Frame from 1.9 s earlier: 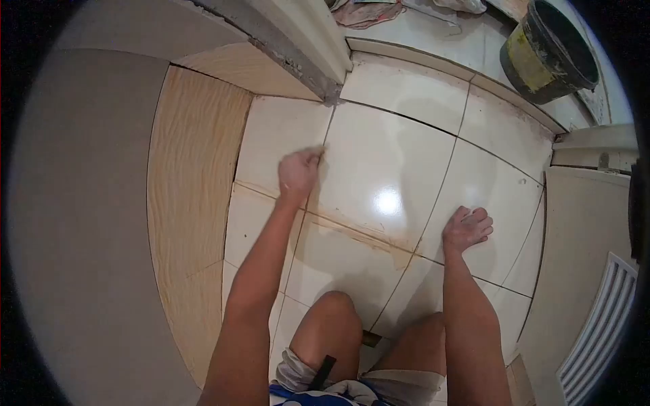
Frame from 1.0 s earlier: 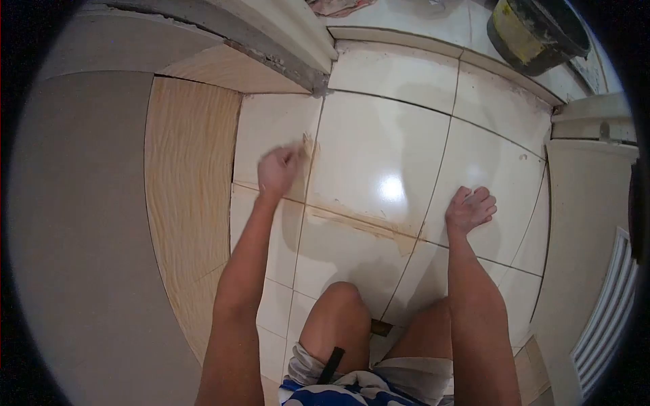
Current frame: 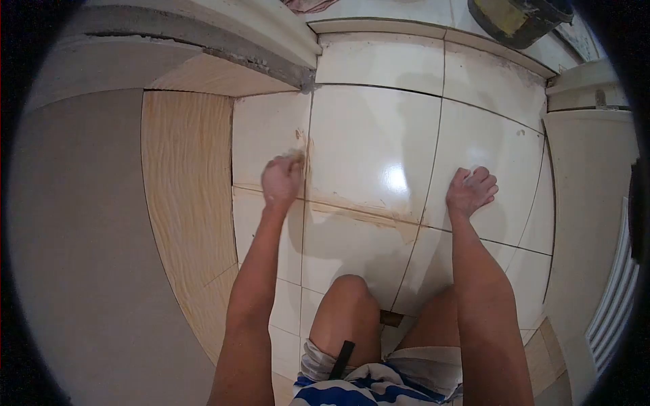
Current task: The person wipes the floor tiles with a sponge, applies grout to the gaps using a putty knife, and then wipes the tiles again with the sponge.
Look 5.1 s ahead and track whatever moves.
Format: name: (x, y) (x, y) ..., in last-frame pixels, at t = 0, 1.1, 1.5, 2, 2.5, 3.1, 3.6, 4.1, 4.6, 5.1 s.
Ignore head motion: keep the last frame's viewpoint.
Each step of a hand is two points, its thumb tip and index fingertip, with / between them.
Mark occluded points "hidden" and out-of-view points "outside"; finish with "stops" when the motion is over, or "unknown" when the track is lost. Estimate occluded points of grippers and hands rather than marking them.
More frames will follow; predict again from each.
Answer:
small grout-covered putty scraper: (298, 157) (307, 144) (302, 118) (316, 125) (312, 132) (315, 146) (309, 156) (311, 170) (300, 98) (301, 131)
left hand: (295, 169)/(294, 165) (302, 154)/(304, 144) (303, 126)/(300, 126) (312, 131)/(309, 127) (311, 139)/(313, 131) (310, 149)/(306, 142) (303, 161)/(303, 154) (310, 175)/(305, 173) (299, 109)/(298, 100) (301, 141)/(301, 133)

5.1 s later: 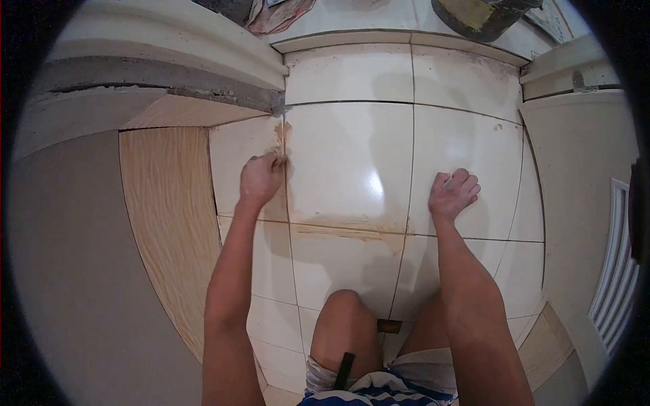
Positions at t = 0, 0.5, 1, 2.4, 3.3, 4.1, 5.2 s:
small grout-covered putty scraper: (276, 156) (290, 128) (277, 121) (292, 114) (285, 167) (287, 194) (266, 211)
left hand: (277, 166)/(277, 158) (284, 136)/(284, 127) (273, 139)/(275, 130) (294, 123)/(293, 117) (279, 179)/(285, 164) (282, 203)/(287, 188) (269, 221)/(272, 211)

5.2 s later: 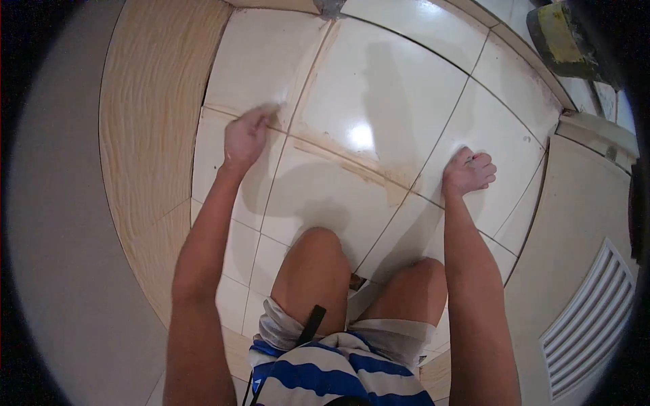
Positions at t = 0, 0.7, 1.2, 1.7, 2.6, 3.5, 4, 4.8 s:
small grout-covered putty scraper: (271, 112) (385, 170) (415, 179) (411, 121) (411, 93) (410, 94) (447, 89) hidden
dark green bucket with yellow label: (569, 41) (569, 41) (569, 41) (569, 41) (581, 41) outside outside outside
left hand: (270, 125)/(278, 113) (381, 178)/(386, 168) (411, 189)/(412, 177) (410, 124)/(407, 120) (410, 97)/(402, 89) (408, 101)/(400, 92) (445, 94)/(440, 84) unknown
right hand: (469, 150)/(476, 157) (479, 159)/(484, 163) (505, 198)/(510, 204) (510, 196)/(511, 204) (599, 71)/(591, 57) (545, 28)/(531, 19) (526, 116)/(538, 113) (520, 116)/(534, 113)

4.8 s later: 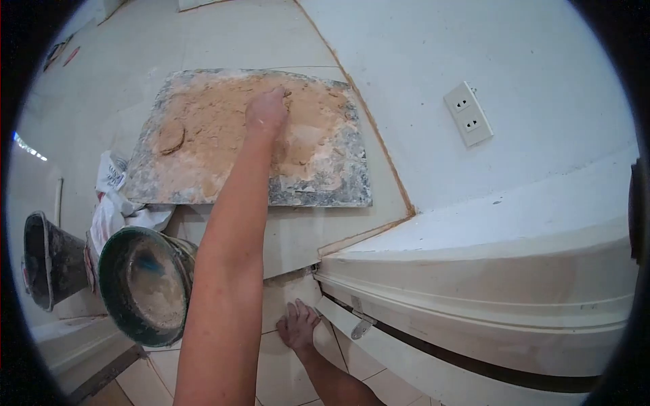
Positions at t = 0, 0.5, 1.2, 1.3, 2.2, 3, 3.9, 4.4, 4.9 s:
small grout-covered putty scraper: (283, 93) (294, 127) outside (224, 404) (236, 365) (228, 358) (235, 367) (244, 363) (250, 377)
left hand: (281, 102)/(284, 95) (288, 132)/(290, 131) outside/(216, 403) outside/(218, 398) (241, 372)/(238, 364) (234, 366)/(230, 361) (227, 373)/(231, 371) (233, 367)/(238, 366) (242, 383)/(246, 383)
right hand: (282, 320)/(289, 304) (284, 321)/(292, 304) (303, 358)/(310, 347) (305, 361)/(311, 351) stops

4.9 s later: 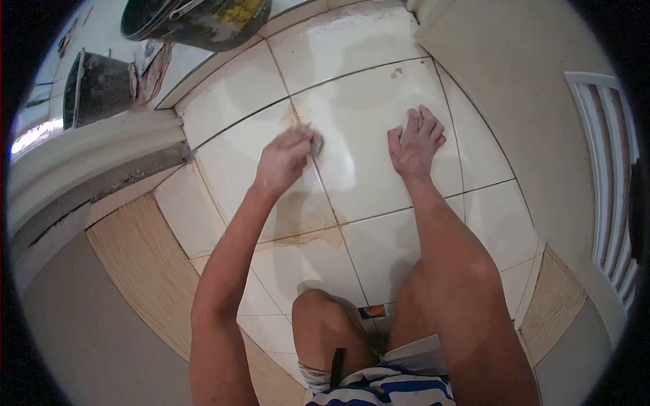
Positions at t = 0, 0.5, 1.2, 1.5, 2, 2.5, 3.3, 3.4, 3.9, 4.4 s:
small grout-covered putty scraper: (315, 143) (319, 177) (334, 182) (323, 191) (324, 165) (313, 185) (334, 201) (325, 219) (328, 196) (302, 186)
left hand: (302, 155)/(307, 151) (308, 185)/(311, 184) (320, 199)/(324, 195) (310, 200)/(313, 197) (315, 180)/(320, 173) (296, 194)/(305, 192) (316, 213)/(329, 200) (315, 229)/(328, 220) (326, 222)/(336, 209) (297, 201)/(301, 187)

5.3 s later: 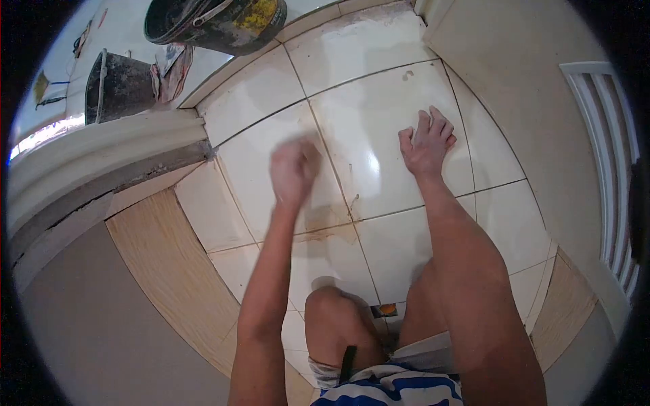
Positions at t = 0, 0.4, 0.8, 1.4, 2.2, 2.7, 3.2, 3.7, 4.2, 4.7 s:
small grout-covered putty scraper: (310, 154) (336, 213) (360, 195) (341, 217) (351, 228) (356, 224) (359, 223) (367, 229) (355, 215) (353, 198)
left hand: (304, 160)/(310, 145) (326, 216)/(334, 204) (348, 205)/(359, 191) (335, 230)/(346, 223) (339, 231)/(350, 225) (341, 230)/(352, 219) (346, 229)/(354, 217) (355, 238)/(370, 229) (344, 233)/(354, 216) (343, 211)/(344, 197)

